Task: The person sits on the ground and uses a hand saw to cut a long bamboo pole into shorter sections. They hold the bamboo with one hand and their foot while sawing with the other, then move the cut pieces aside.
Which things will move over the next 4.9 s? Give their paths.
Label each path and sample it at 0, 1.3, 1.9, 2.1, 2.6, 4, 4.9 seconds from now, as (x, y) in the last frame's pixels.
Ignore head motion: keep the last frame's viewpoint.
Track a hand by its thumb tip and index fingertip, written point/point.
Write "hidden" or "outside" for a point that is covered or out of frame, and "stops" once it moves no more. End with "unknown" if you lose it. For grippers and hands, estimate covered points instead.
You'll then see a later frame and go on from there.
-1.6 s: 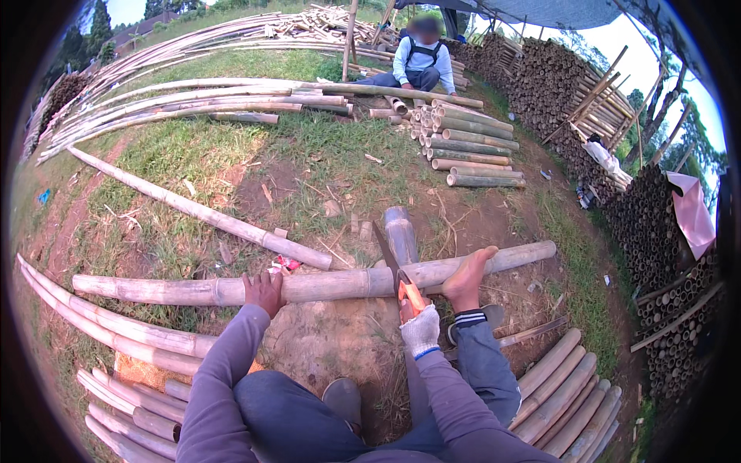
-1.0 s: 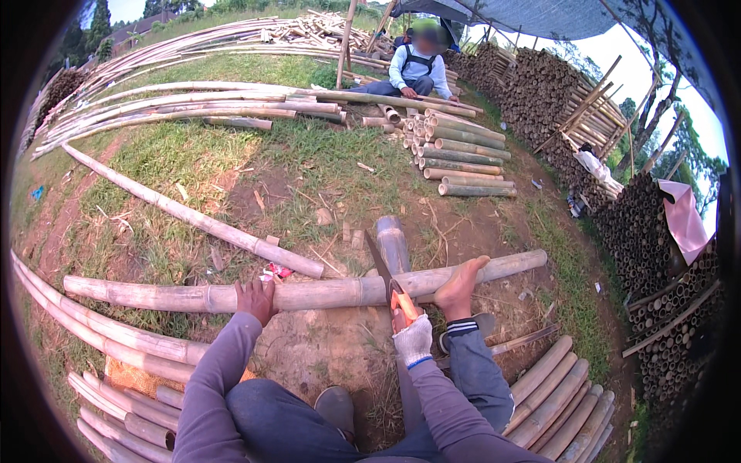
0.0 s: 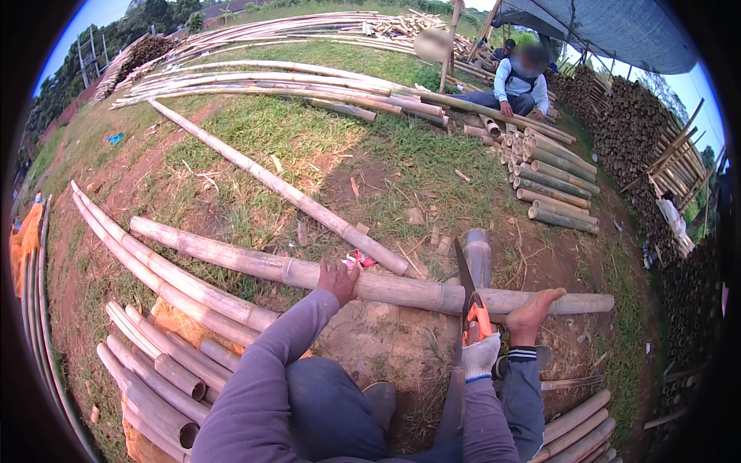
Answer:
hand saw with orange handle: (471, 296) (472, 296) (473, 319) (479, 369) (470, 364) (476, 300) (468, 379)
left hand: (355, 298)/(355, 266) (354, 297)/(353, 266) (351, 296)/(348, 267) (348, 298)/(347, 268) (340, 295)/(341, 264) (354, 295)/(356, 264) (346, 300)/(347, 270)
right hand: (482, 317)/(477, 307) (470, 323)/(475, 324) (475, 340)/(485, 331) (477, 404)/(490, 388) (469, 394)/(478, 379) (463, 337)/(469, 330) (469, 395)/(474, 387)

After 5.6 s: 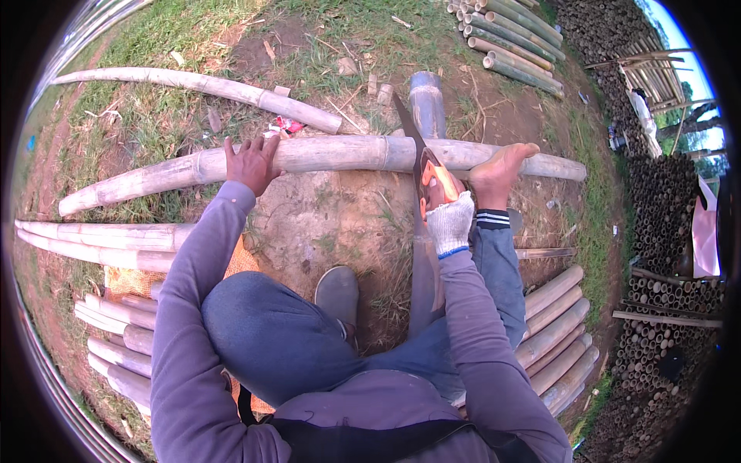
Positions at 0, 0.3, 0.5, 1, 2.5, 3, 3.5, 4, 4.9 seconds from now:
hand saw with orange handle: (424, 156) (434, 254) (422, 167) (424, 214) (420, 160) (418, 162) (419, 161) (417, 161) (436, 227)
right hand: (435, 197)/(447, 193) (444, 285)/(450, 278) (434, 213)/(438, 219) (436, 252)/(439, 258) (424, 193)/(424, 191) (437, 188)/(430, 183) (438, 184)/(430, 179) (428, 197)/(429, 189) (445, 262)/(451, 258)

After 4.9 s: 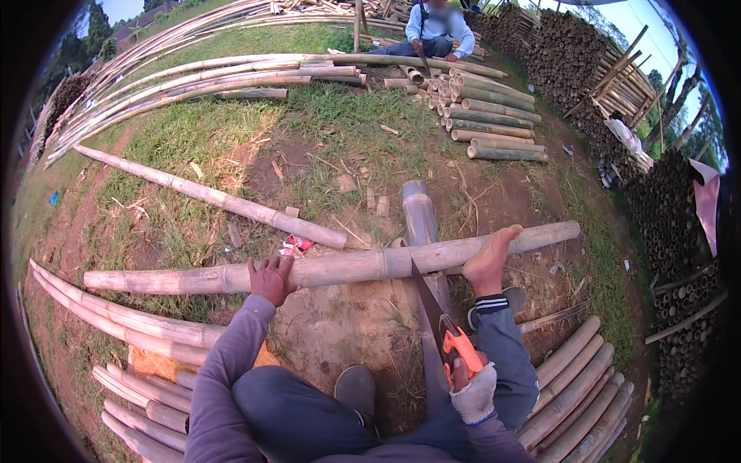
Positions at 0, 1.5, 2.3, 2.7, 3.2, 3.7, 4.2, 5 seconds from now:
hand saw with orange handle: (442, 324) (438, 333) (420, 265) (420, 269) stops
left hand: (302, 289)/(293, 258) (298, 286)/(294, 253) (302, 287)/(294, 254) (302, 288)/(292, 251) outside outside outside outside
right hand: (452, 353)/(458, 349) (440, 365)/(443, 363) (421, 297)/(432, 303) (424, 305)/(440, 294) (482, 336)/(499, 329) stops

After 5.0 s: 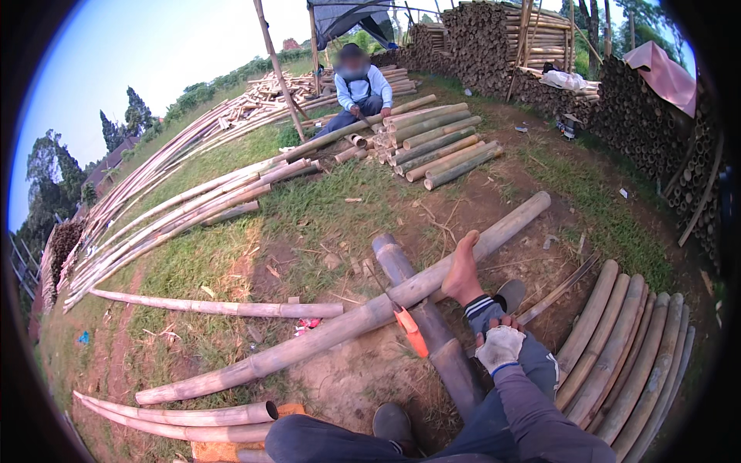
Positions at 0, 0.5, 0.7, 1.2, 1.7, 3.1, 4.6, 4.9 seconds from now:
hand saw with orange handle: (398, 309) (398, 309) (398, 309) (398, 309) (398, 309) (398, 309) (433, 343) (405, 313)
left hand: outside outside outside outside outside outside/(337, 449) (313, 363)/(299, 334) (313, 361)/(300, 331)
right hand: (480, 338)/(494, 325) (480, 339)/(494, 324) (479, 338)/(493, 324) (483, 337)/(495, 323) (483, 336)/(496, 324) (485, 336)/(498, 322) (442, 359)/(449, 355) (416, 331)/(430, 334)

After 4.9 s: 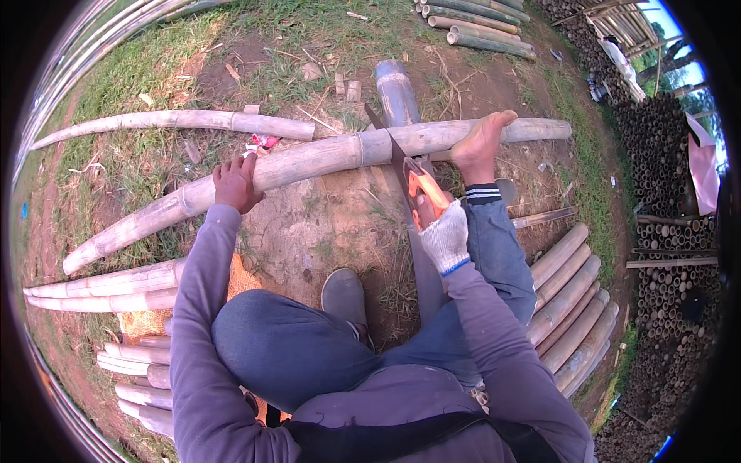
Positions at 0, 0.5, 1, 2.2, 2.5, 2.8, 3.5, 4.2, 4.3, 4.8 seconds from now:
hand saw with orange handle: (406, 168) (402, 155) (401, 147) (407, 186) (407, 197) (402, 167) stops
right hand: (422, 199)/(431, 207) (421, 198)/(424, 195) (421, 225)/(428, 226) (442, 219)/(460, 204) (421, 240)/(426, 240) (413, 204)/(414, 205) (431, 207)/(418, 196) (410, 207)/(414, 207) (410, 207)/(414, 207) (414, 212)/(416, 204)

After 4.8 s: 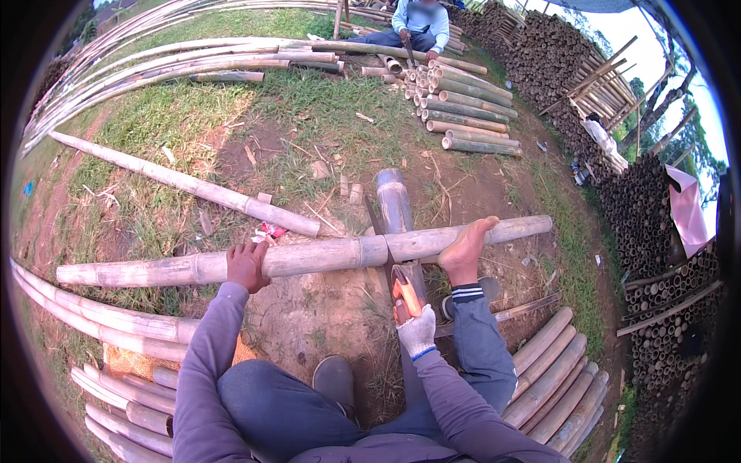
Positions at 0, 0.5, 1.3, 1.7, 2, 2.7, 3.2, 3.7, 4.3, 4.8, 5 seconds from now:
hand saw with orange handle: (395, 269) (398, 271) (396, 274) (398, 270) (398, 273) (396, 271) (398, 273) (393, 263) (410, 299) (420, 335) (395, 256)
right hand: (404, 309)/(406, 301) (401, 301)/(409, 298) (402, 303)/(404, 303) (406, 303)/(403, 300) (405, 300)/(400, 297) (403, 309)/(403, 296) (400, 305)/(405, 303) (401, 287)/(406, 291) (427, 326)/(431, 331) (429, 363)/(431, 363) (402, 291)/(413, 292)

